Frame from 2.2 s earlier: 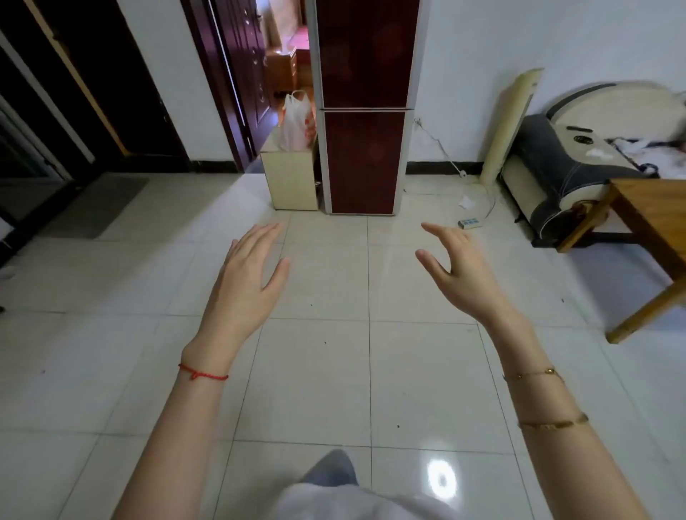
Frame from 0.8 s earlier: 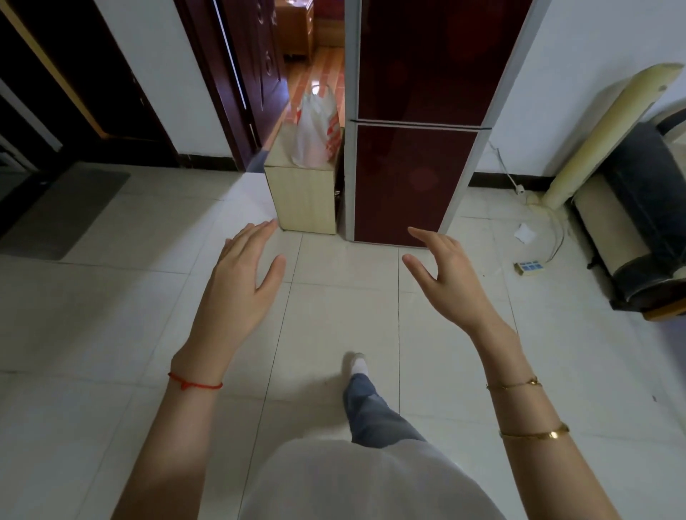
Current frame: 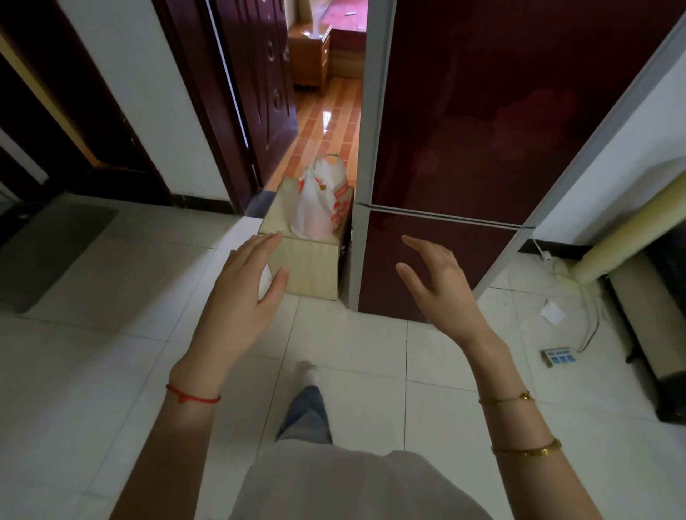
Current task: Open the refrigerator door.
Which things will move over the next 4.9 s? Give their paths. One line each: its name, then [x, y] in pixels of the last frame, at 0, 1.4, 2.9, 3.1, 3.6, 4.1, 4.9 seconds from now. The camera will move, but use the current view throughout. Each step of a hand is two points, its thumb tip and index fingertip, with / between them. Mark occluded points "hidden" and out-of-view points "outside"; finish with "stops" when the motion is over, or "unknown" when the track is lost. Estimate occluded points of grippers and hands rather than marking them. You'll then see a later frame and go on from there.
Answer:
maroon upper refrigerator door: [493, 113] [493, 113] [534, 31] [520, 46] [554, 95] outside outside
left hand: [286, 269]/[280, 232] [328, 117]/[330, 98] [369, 103]/[366, 120] [381, 100]/[382, 93] [439, 125]/[450, 79] [558, 212]/[595, 159] outside
right hand: [400, 266]/[404, 240] [370, 96]/[382, 75] [376, 51]/[404, 2] [390, 65]/[423, 17] [480, 132]/[535, 72] outside outside

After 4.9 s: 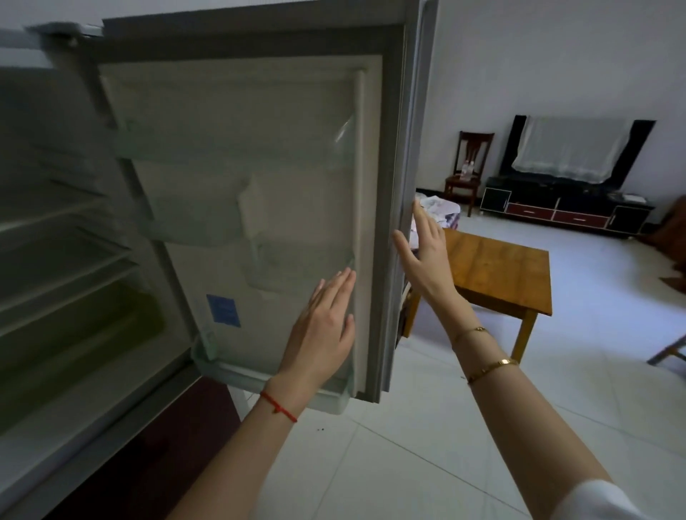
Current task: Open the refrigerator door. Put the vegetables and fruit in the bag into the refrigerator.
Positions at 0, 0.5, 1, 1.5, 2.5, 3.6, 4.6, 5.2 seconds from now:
maroon upper refrigerator door: [273, 209] [269, 189] [266, 184] [268, 185] [189, 266] stops
left hand: [351, 311]/[351, 264] [374, 264]/[374, 227] [383, 234]/[379, 203] [381, 224]/[376, 197] [308, 312]/[285, 287] outside outside outside
right hand: [394, 230]/[416, 201] [400, 193]/[408, 177] [389, 175]/[391, 164] [382, 169]/[381, 159] [349, 263]/[336, 241] outside outside outside

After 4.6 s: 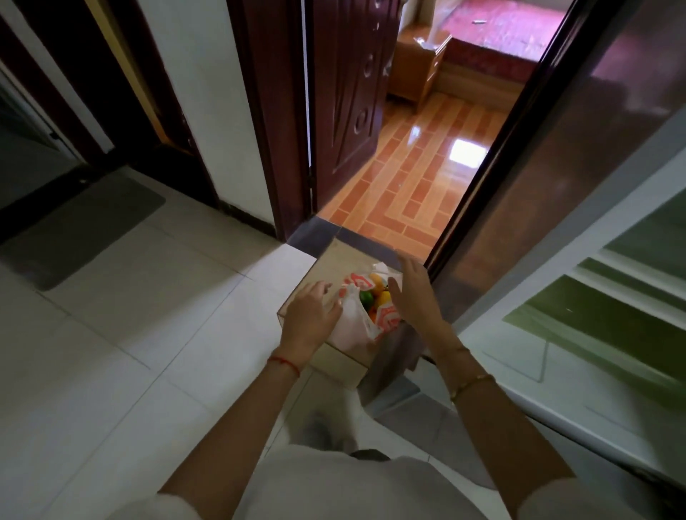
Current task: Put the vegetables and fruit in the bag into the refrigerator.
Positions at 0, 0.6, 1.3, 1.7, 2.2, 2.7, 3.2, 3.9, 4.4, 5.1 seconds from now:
white plastic bag with red print: [364, 311] [364, 308] [331, 335] [334, 371] [386, 455] [550, 462] [563, 415] [539, 424] [550, 418] [566, 428]
green bell pepper: [367, 298] [367, 298] [328, 321] [332, 361] [388, 463] [559, 485] [570, 421] [548, 415] stops
red bell pepper: hidden hidden hidden hidden hidden hidden [566, 411] [549, 393] stops
yellow-brown potato: [384, 299] [384, 299] [355, 321] [366, 367] [440, 480] outside [657, 466] [655, 458] [654, 452] [654, 452]
orange: hidden hidden [332, 300] [346, 355] outside outside [650, 455] hidden hidden [645, 426]
left hand: [343, 296]/[332, 286] [358, 297]/[352, 304] [320, 268]/[321, 267] [329, 314]/[327, 307] [408, 409]/[427, 385] [670, 449]/outside [636, 367]/[660, 326] [629, 387]/[658, 343] [630, 408]/[647, 358] [604, 401]/[621, 354]
right hand: [390, 277]/[397, 254] [385, 277]/[385, 274] [378, 274]/[379, 278] [398, 339]/[384, 334] [568, 480]/[546, 451] outside outside [617, 458]/[614, 435] [681, 429]/[675, 408] [557, 435]/[574, 349]

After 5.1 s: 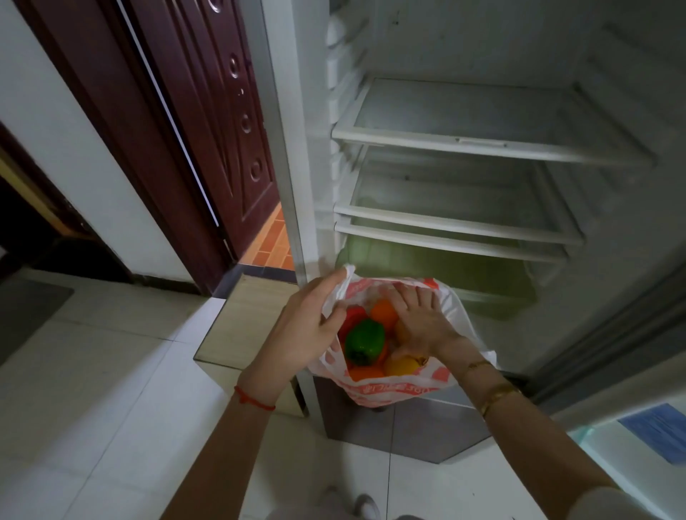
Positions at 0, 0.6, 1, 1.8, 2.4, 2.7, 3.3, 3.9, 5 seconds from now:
white plastic bag with red print: [391, 348] [394, 344] [391, 341] [392, 338] [398, 346] [398, 338] [400, 336] [397, 338] [398, 348]
green bell pepper: [364, 341] [364, 336] [421, 161] [391, 91] stops
red bell pepper: [352, 319] [352, 319] [352, 319] [352, 319] [352, 319] [348, 322] [357, 309] [457, 121] [444, 98]
left hand: [345, 301]/[349, 266] [347, 295]/[351, 260] [357, 277]/[358, 245] [356, 273]/[358, 241] [339, 290]/[342, 258] [341, 294]/[344, 262] [342, 280]/[347, 249] [357, 260]/[358, 229] [373, 286]/[382, 256]
right hand: [390, 358]/[385, 287] [362, 357]/[351, 315] [425, 172]/[440, 153] [385, 104]/[425, 79] [361, 332]/[349, 305] [351, 328]/[346, 296] [346, 329]/[346, 289] [462, 131]/[486, 112] [402, 298]/[402, 308]

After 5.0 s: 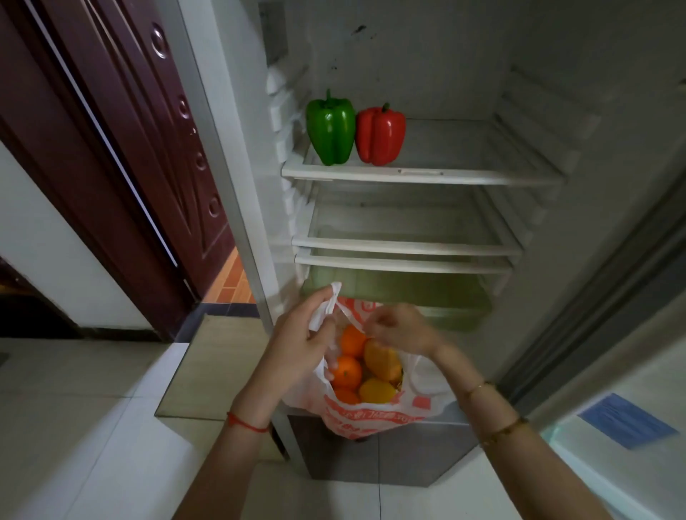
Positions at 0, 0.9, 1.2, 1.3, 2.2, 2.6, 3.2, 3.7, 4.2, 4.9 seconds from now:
white plastic bag with red print: [364, 375] [369, 372] [374, 365] [375, 365] [368, 367] [375, 367] [374, 363] [357, 367] [354, 360] [360, 366]
yellow-brown potato: [383, 359] [369, 330] [426, 188] [449, 143] [428, 140] stops
orange: [346, 373] [346, 373] [346, 373] [346, 373] [346, 373] [346, 373] [338, 360] [353, 222] [335, 211] [334, 212]
left hand: [334, 315]/[340, 285] [331, 319]/[333, 286] [338, 298]/[334, 269] [343, 297]/[337, 267] [330, 304]/[329, 273] [325, 332]/[330, 299] [318, 329]/[322, 298] [312, 305]/[317, 275] [306, 300]/[310, 267] [313, 311]/[316, 280]
right hand: [366, 323]/[367, 332] [362, 354]/[375, 313] [417, 204]/[440, 172] [433, 163]/[462, 133] [373, 281]/[373, 291] [343, 378]/[338, 342] [331, 385]/[335, 331] [343, 236]/[367, 208] [328, 218]/[352, 200] [354, 349]/[355, 321]

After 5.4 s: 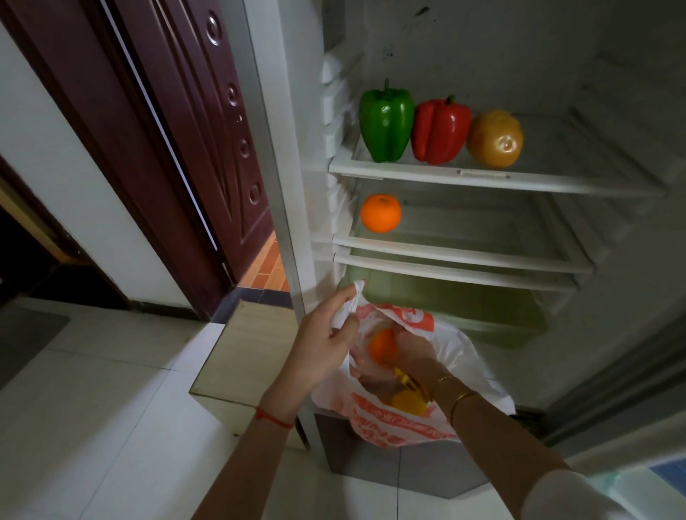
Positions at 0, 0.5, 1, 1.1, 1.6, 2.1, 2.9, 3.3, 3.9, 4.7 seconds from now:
white plastic bag with red print: [402, 375] [396, 384] [407, 372] [407, 371] [406, 368] [409, 383] [417, 387] [417, 384] [415, 375] [416, 388]
orange: [384, 345] [390, 322] [443, 234] [438, 227] [423, 213] stops
orange: [375, 411] [375, 411] [375, 411] [375, 411] [375, 411] [375, 411] [376, 384] [450, 287] [477, 222] [478, 226]
left hand: [356, 314]/[361, 280] [357, 304]/[359, 274] [360, 299]/[359, 268] [358, 300]/[359, 269] [359, 299]/[360, 268] [362, 326]/[366, 294] [354, 346]/[360, 310] [375, 323]/[381, 289] [373, 305]/[382, 275] [359, 353]/[365, 318]
right hand: [378, 344]/[390, 330] [391, 349]/[400, 301] [425, 251]/[466, 209] [420, 242]/[460, 208] [408, 224]/[443, 198] [395, 357]/[393, 354] [370, 404]/[371, 361] [438, 309]/[464, 267] [457, 235]/[497, 210] [394, 405]/[399, 377]

